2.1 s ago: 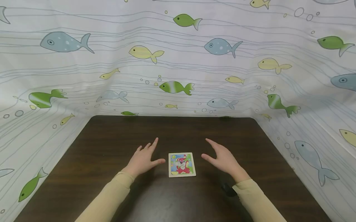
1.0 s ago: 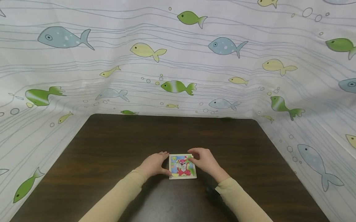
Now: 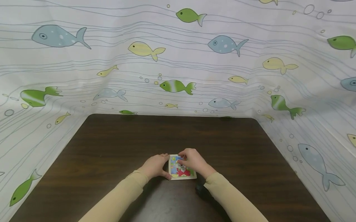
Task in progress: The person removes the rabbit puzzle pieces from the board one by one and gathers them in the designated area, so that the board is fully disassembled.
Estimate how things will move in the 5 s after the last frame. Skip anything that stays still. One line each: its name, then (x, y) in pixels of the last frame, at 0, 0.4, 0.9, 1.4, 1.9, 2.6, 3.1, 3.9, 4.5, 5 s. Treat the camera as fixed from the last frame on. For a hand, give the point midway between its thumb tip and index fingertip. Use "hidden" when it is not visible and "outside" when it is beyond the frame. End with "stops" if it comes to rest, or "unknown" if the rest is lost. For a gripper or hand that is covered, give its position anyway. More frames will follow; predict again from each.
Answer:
blue puzzle piece with yellow sun: (174, 159) (174, 159) (174, 159) (173, 158) (173, 158) (173, 158) (174, 157) (175, 155) (190, 155) (201, 158)
right hand: (175, 161) (170, 161) (169, 162) (169, 163) (169, 162) (169, 161) (169, 160) (172, 154) (187, 153) (199, 155)

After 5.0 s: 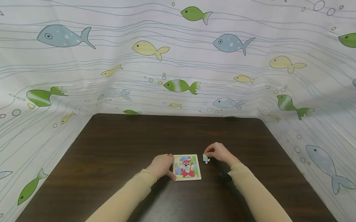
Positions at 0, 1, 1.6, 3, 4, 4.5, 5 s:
right hand: (203, 156) (203, 156) (201, 154) (178, 163) (177, 162) (178, 161) (179, 159)

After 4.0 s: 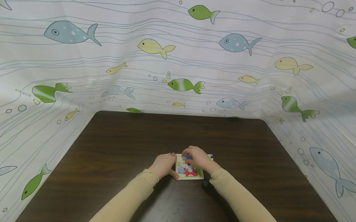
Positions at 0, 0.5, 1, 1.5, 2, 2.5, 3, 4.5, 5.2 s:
blue and red puzzle piece: (187, 158) (188, 157) (187, 157) (188, 158) (189, 158) (189, 157) (193, 156) (222, 158) (220, 158)
right hand: (180, 161) (181, 160) (182, 159) (183, 157) (183, 160) (183, 159) (189, 155) (219, 156) (217, 156)

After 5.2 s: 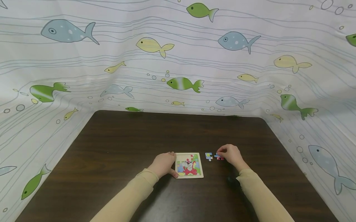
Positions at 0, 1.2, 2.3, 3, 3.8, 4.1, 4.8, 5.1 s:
right hand: (216, 155) (211, 152) (194, 155) (191, 160) (192, 160) (191, 159) (194, 155) (194, 154)

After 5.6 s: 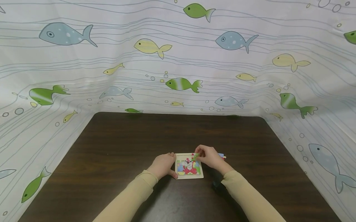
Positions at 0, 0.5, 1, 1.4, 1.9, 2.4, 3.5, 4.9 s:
green and red puzzle piece: (195, 157) (195, 157) (196, 154) (199, 151) (210, 150) (224, 155) (232, 158) (231, 158)
right hand: (193, 158) (191, 160) (191, 159) (194, 157) (208, 153) (220, 154) (230, 157) (229, 155)

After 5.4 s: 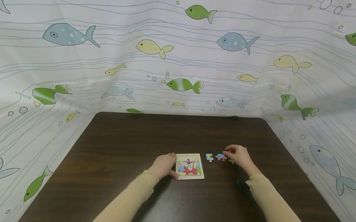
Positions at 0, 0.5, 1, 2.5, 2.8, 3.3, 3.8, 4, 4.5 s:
right hand: (223, 153) (204, 154) (193, 157) (180, 166) stops

